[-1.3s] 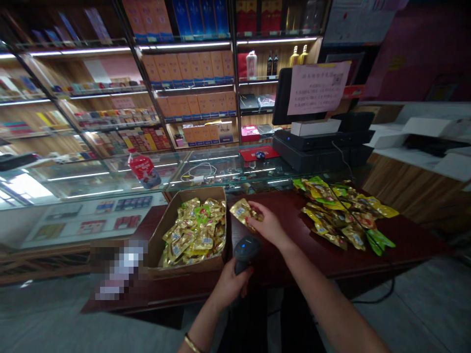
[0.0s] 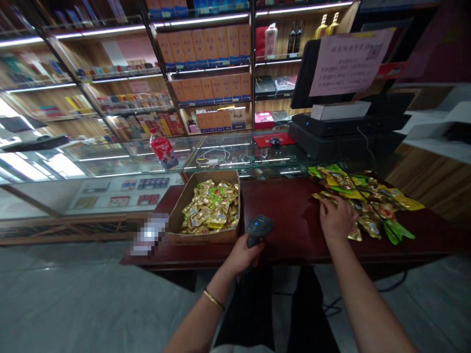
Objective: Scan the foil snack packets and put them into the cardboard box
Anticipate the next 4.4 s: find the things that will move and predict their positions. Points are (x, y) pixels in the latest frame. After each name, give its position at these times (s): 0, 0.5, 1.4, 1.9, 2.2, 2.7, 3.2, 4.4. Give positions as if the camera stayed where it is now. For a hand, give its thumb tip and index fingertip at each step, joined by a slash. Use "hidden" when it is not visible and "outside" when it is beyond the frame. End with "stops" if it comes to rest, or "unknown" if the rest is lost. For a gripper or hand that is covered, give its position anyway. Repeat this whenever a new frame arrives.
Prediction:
yellow snack packet: (324, 198) (283, 220) (292, 208) (290, 208) (292, 208) (286, 214) (286, 216) (289, 210)
right hand: (323, 204)/(321, 202) (292, 223)/(285, 214) (297, 219)/(291, 209) (300, 216)/(294, 206) (299, 219)/(297, 199) (297, 221)/(287, 210) (297, 222)/(285, 213) (298, 218)/(290, 213)

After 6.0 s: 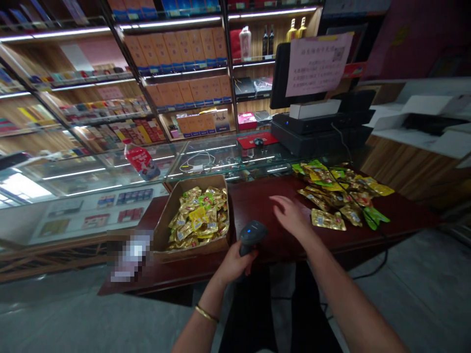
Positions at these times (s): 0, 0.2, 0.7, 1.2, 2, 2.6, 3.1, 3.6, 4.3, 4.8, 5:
gold foil snack packet: (328, 220) (324, 219) (290, 215) (275, 213) (276, 212) (277, 214) (237, 201) hidden hidden hidden hidden
green snack packet: (378, 215) (378, 215) (378, 215) (378, 215) (378, 215) (378, 215) (378, 215) (378, 215) (383, 214) (304, 216) (271, 218)
right hand: (277, 207)/(270, 199) (329, 218)/(324, 209) (290, 225)/(293, 208) (281, 220)/(275, 210) (283, 221)/(279, 211) (282, 221)/(278, 211) (240, 208)/(242, 189) (363, 224)/(370, 216) (383, 210)/(387, 210) unknown

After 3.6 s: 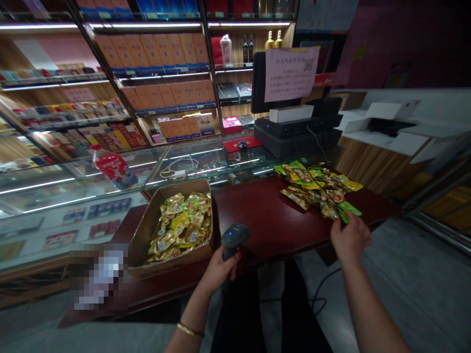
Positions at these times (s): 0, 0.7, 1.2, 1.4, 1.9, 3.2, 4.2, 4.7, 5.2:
green snack packet: (351, 209) (355, 208) (286, 216) (255, 220) (252, 217) (198, 213) stops
gold foil snack packet: (329, 210) (329, 210) (329, 210) (329, 210) (329, 210) (329, 210) (286, 209) (259, 218) (266, 215)
right hand: (339, 219)/(344, 211) (355, 205)/(359, 204) unknown

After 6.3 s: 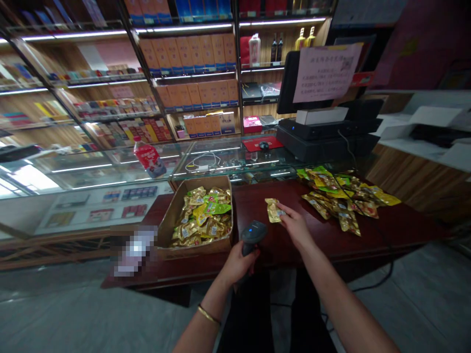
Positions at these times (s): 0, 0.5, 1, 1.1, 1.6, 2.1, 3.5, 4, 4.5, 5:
gold foil snack packet: (349, 222) (349, 222) (344, 218) (346, 225) (287, 214) (285, 216) (286, 216) (230, 190) hidden hidden
gold foil snack packet: hidden hidden hidden hidden hidden hidden hidden hidden (316, 199) (281, 220)
right hand: (278, 214)/(274, 203) (273, 208)/(269, 197) (343, 226)/(352, 216) (342, 230)/(345, 222) (284, 221)/(281, 212) (285, 223)/(290, 206) (284, 222)/(291, 205) (232, 190)/(241, 178) (305, 210)/(311, 201) (284, 224)/(285, 214)

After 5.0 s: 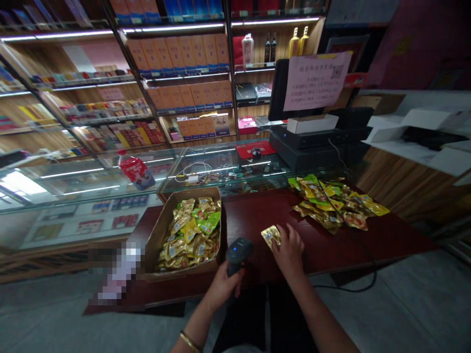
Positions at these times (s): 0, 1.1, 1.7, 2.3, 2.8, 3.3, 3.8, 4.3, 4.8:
right hand: (275, 241)/(276, 230) (275, 242)/(271, 232) (260, 204)/(264, 193) (274, 230)/(274, 218) (272, 232)/(271, 218) (272, 234)/(269, 219) (264, 225)/(269, 213) (261, 206)/(264, 197) (258, 228)/(262, 218)

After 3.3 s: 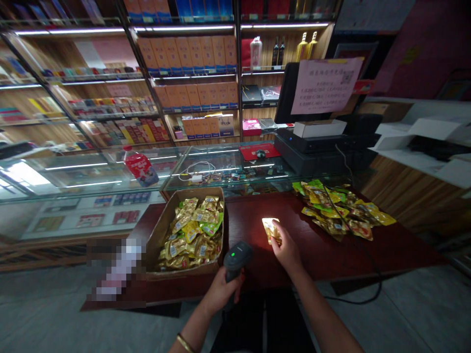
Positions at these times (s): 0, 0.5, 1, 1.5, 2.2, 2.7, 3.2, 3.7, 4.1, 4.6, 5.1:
yellow snack packet: hidden hidden hidden (278, 222) (267, 228) (267, 228) (263, 220) (194, 219) stops
bunch of yellow and green snack packets: hidden hidden hidden (310, 193) (310, 193) (310, 193) (310, 193) (310, 193) (311, 191) (298, 210) (295, 221)
right hand: (274, 238)/(272, 222) (267, 228)/(272, 216) (264, 208)/(268, 199) (261, 231)/(264, 221) (268, 230)/(273, 223) (269, 232)/(273, 225) (261, 222)/(267, 215) (275, 207)/(279, 197) (303, 198)/(307, 186) (296, 219)/(288, 208) (290, 230)/(294, 219)

